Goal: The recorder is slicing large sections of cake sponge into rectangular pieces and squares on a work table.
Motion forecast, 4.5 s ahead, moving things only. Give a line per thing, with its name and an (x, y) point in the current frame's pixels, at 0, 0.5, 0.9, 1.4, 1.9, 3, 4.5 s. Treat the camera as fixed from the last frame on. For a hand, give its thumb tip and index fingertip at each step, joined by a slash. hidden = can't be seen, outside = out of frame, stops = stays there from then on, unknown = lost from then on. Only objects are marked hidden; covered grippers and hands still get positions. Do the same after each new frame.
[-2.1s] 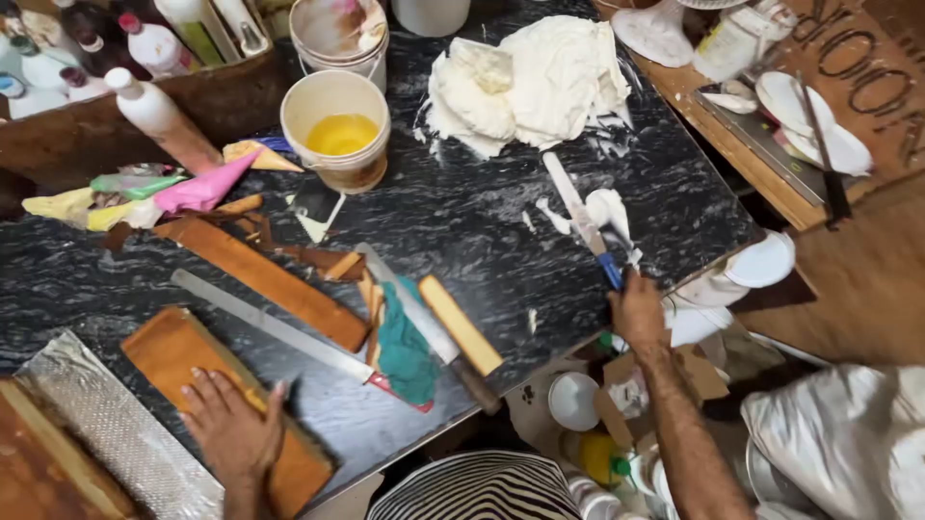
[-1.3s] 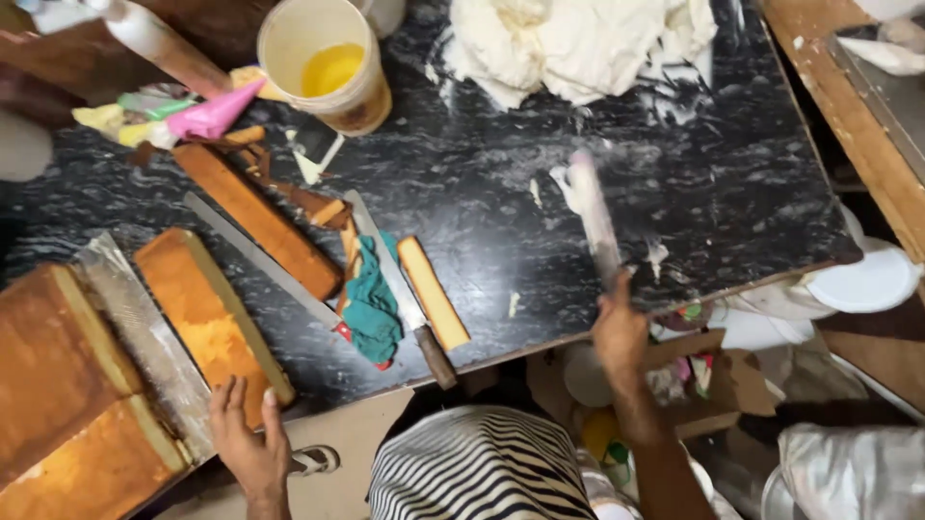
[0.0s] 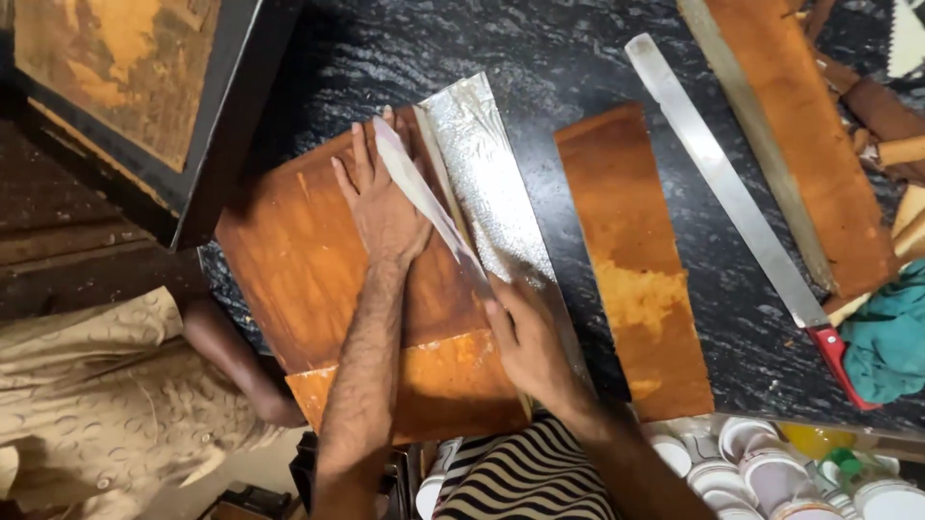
blue-handled palette knife: (444, 227) (467, 260) (513, 299) (543, 332) (580, 395) (691, 493) (639, 429)
left hand: (435, 171)/(403, 122) (437, 210)/(423, 167) (486, 267)/(468, 226) (520, 316)/(504, 275) (548, 357)/(535, 318) (595, 393)/(582, 358) (618, 414)/(597, 375)
right hand: (492, 302)/(491, 274) (514, 343)/(507, 306) (541, 381)/(536, 343) (570, 419)/(563, 379) (606, 478)/(600, 441) outside (661, 487)/(658, 453)

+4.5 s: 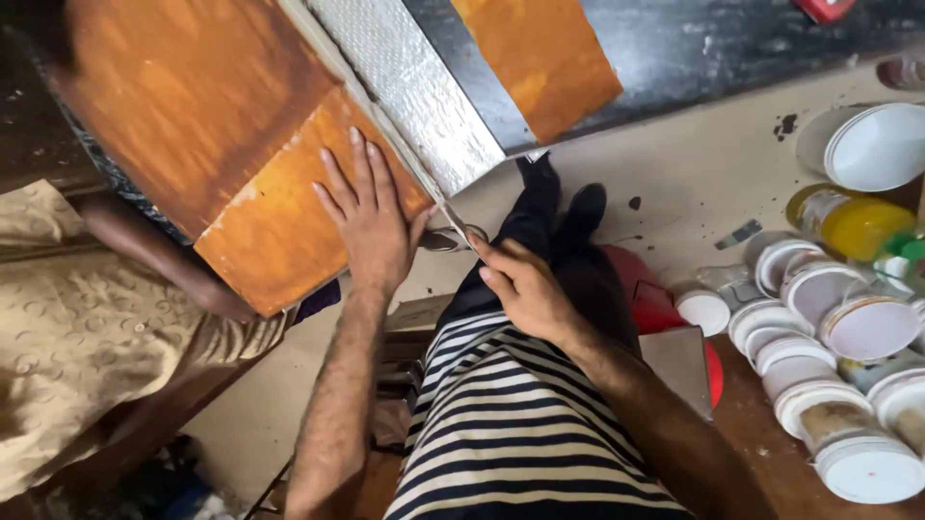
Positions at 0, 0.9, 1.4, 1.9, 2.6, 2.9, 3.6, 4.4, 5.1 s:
blue-handled palette knife: (445, 208) (348, 135) outside hidden hidden outside outside (644, 130) (806, 118)
sponge cake strip with a yellow patch: (528, 36) (528, 36) (528, 36) (412, 11) outside outside outside outside outside
left hand: (440, 209)/(372, 146) (408, 211)/(369, 157) (405, 163)/(330, 87) (459, 37)/outside outside (491, 23)/outside (603, 124)/(497, 51) (602, 134)/(496, 61) (612, 132)/(505, 66)
right hand: (484, 270)/(472, 233) (374, 197)/(376, 179) outside unknown

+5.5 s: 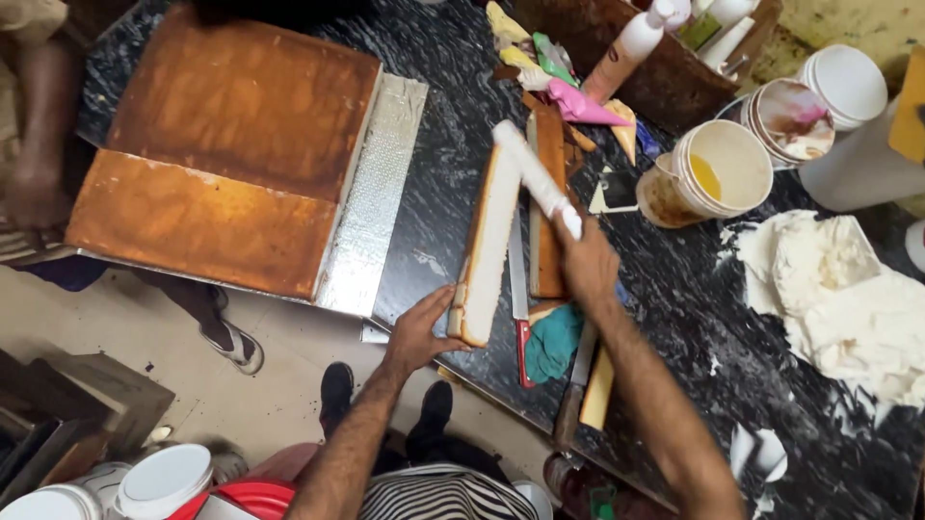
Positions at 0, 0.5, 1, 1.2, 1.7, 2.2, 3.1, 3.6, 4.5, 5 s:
blue-handled palette knife: (548, 192) (516, 364) (429, 311) (435, 280) (394, 158) (361, 285) (677, 412) stops
sponge cake strip with a yellow patch: (486, 243) (487, 216) (483, 212) (483, 212) (483, 212) (483, 212) (506, 224) (461, 191) (403, 140) (395, 123)
left hand: (463, 350)/(452, 288) (461, 332)/(450, 271) (369, 345)/(373, 316) (259, 347)/(269, 324) (197, 372)/(206, 349) (197, 343)/(209, 323) (488, 312)/(466, 282) (435, 265)/(425, 255) (326, 127)/(306, 70) (367, 54)/(366, 12)
right hand: (574, 238)/(557, 208) (552, 428)/(544, 392) (417, 382)/(443, 339) (417, 325)/(444, 303) (389, 191)/(399, 169) (352, 351)/(361, 307) (601, 357)/(598, 347) (497, 182)/(461, 172) (412, 157)/(439, 141) (394, 75)/(412, 47)

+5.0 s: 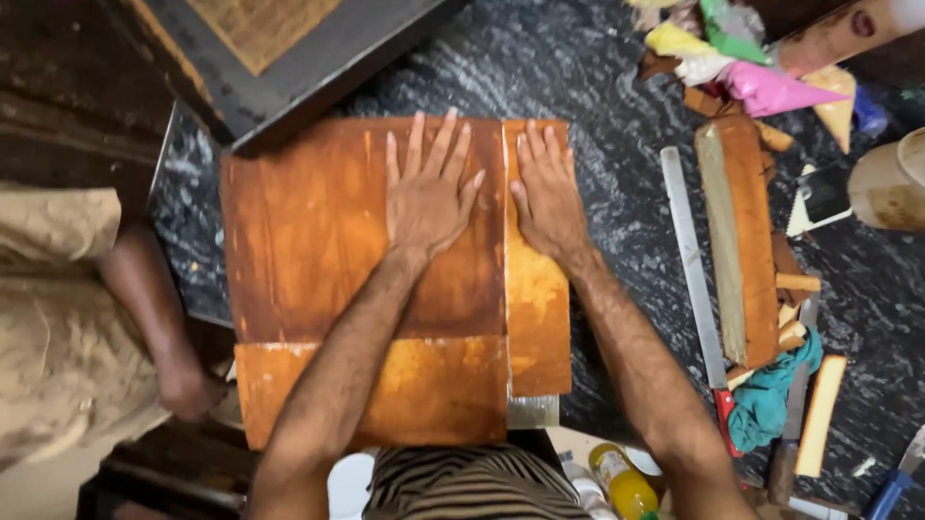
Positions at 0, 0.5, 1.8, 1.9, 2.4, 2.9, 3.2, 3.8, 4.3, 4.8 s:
sponge cake strip with a yellow patch: (538, 260) (534, 222) stops
left hand: (479, 178)/(465, 125) (471, 322)/(453, 274) (480, 123)/(479, 71) (483, 125)/(484, 75) (501, 150)/(483, 89) (452, 173)/(420, 114) (463, 192)/(427, 131) (439, 270)/(396, 214) (519, 301)/(490, 245) (560, 278)/(522, 224)
right hand: (511, 186)/(523, 142) (503, 386)/(509, 308) (499, 144)/(519, 93) (498, 147)/(514, 98) (563, 145)/(562, 109) (517, 130)/(533, 95) (554, 149)/(548, 112) (542, 245)/(551, 205) (527, 251)/(548, 218) (599, 266)/(584, 230)

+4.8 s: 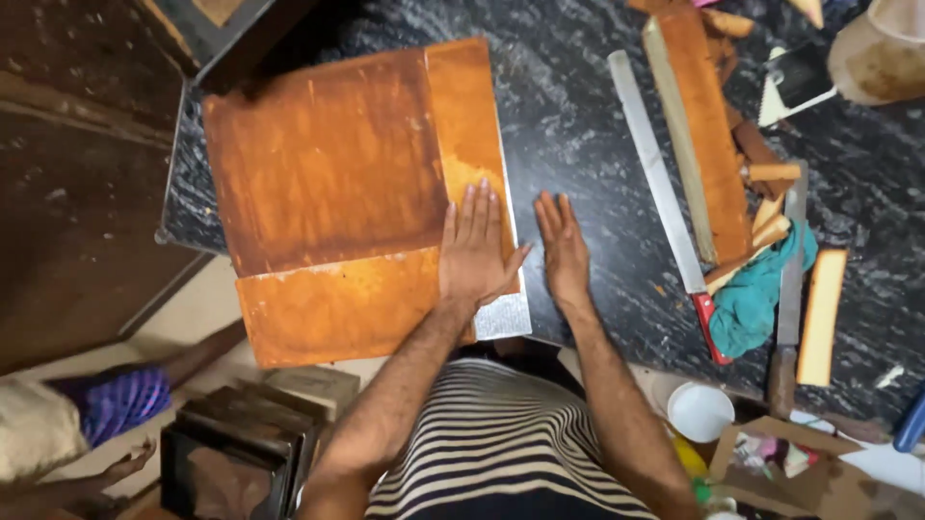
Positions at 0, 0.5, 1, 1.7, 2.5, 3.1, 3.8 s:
sponge cake strip with a yellow patch: (471, 165) (471, 165) (481, 199) (477, 209) (496, 177) stops
large square sponge cake slab: (327, 159) (327, 159) (330, 179) (333, 190) (344, 167) stops
wide golden sponge cake piece: (354, 306) (354, 306) (343, 325) (352, 327) (371, 312) stops
silver foil cake board: (502, 316) (502, 316) (495, 346) (501, 351) (518, 324) stops
left hand: (529, 244)/(489, 192) (413, 197)/(367, 146) (247, 237)/(235, 209) (266, 311)/(250, 284) (233, 348)/(201, 318) (470, 163)/(441, 107) (502, 128)/(463, 71)
right hand: (570, 230)/(562, 200) (538, 131)/(542, 108) (496, 99)/(515, 67) (418, 200)/(436, 133) (502, 238)/(526, 183) (528, 165)/(529, 134) (559, 137)/(573, 102)

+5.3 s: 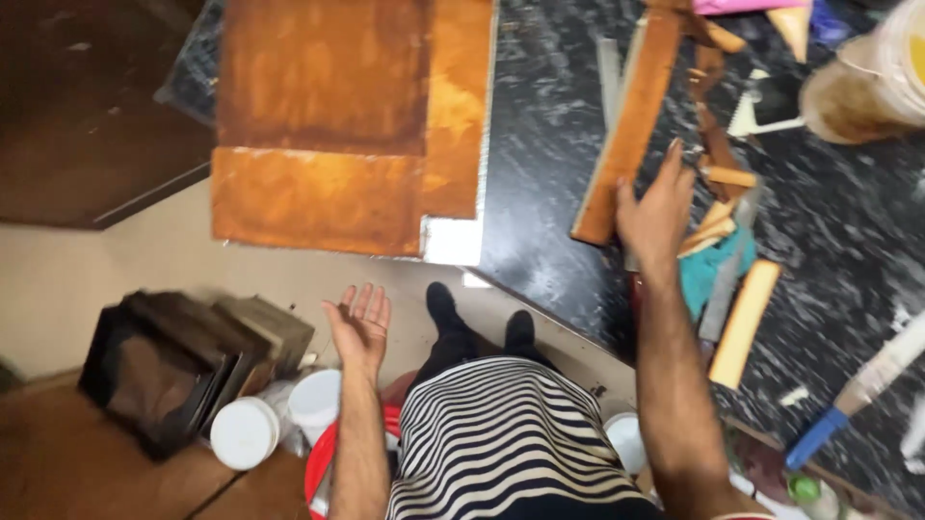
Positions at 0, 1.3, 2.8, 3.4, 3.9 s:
sponge cake strip with a yellow patch: (458, 98) (440, 186) (419, 170) (405, 188) (417, 180)
large square sponge cake slab: (324, 65) (326, 106) (365, 54) (361, 72) (361, 72)
wide golden sponge cake piece: (318, 201) (265, 218) (254, 115) (253, 138) (253, 138)
silver foil cake board: (452, 240) (373, 310) (320, 228) (311, 257) (311, 257)
long brown sponge cake strip: (630, 127) (653, 124) stops
wooden-handled knife: (726, 289) (809, 316) (555, 114) stops
left hand: (322, 303)/(353, 286) (271, 264)/(293, 247) (352, 228)/(301, 226) (351, 241)/(329, 247) (370, 254)/(304, 228)
right hand: (621, 181)/(684, 142) (746, 369)/(771, 357) (546, 161)/(562, 133) (473, 156)/(485, 133) (489, 145)/(510, 126)

